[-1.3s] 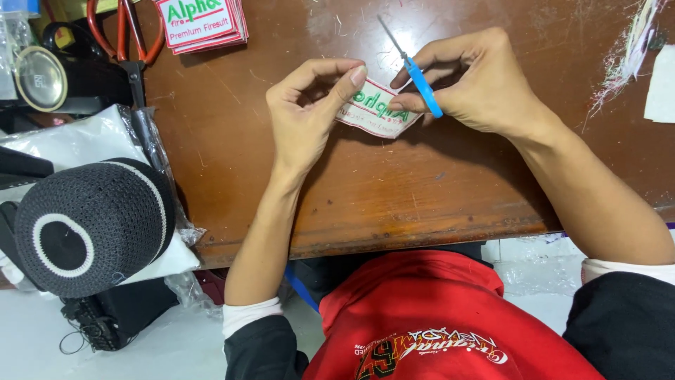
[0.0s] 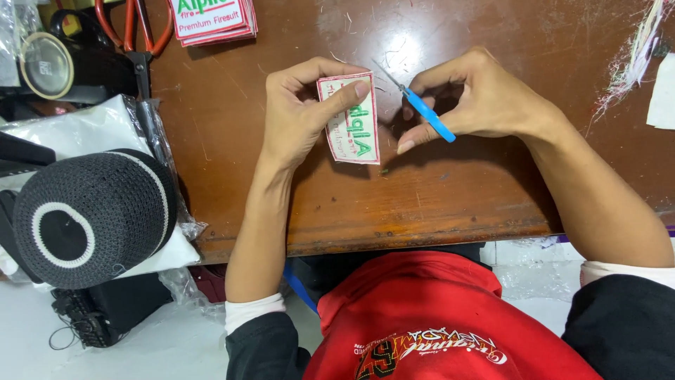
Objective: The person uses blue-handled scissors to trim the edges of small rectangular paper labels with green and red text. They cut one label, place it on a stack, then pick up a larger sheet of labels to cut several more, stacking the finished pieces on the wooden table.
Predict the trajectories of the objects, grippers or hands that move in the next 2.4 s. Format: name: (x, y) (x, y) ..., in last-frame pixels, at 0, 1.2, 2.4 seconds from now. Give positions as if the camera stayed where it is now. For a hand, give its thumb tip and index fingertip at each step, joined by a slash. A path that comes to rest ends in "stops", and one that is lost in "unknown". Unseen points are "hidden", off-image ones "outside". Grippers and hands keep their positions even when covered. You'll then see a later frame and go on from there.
white Alpha label with green and red text: (350, 118) (345, 146) (342, 145)
blue-handled scissors: (418, 104) (418, 125) (417, 127)
left hand: (367, 87)/(362, 75) (371, 122)/(366, 122) (366, 127)/(366, 121)
right hand: (401, 150)/(427, 125) (415, 170)/(437, 146) (415, 178)/(433, 148)

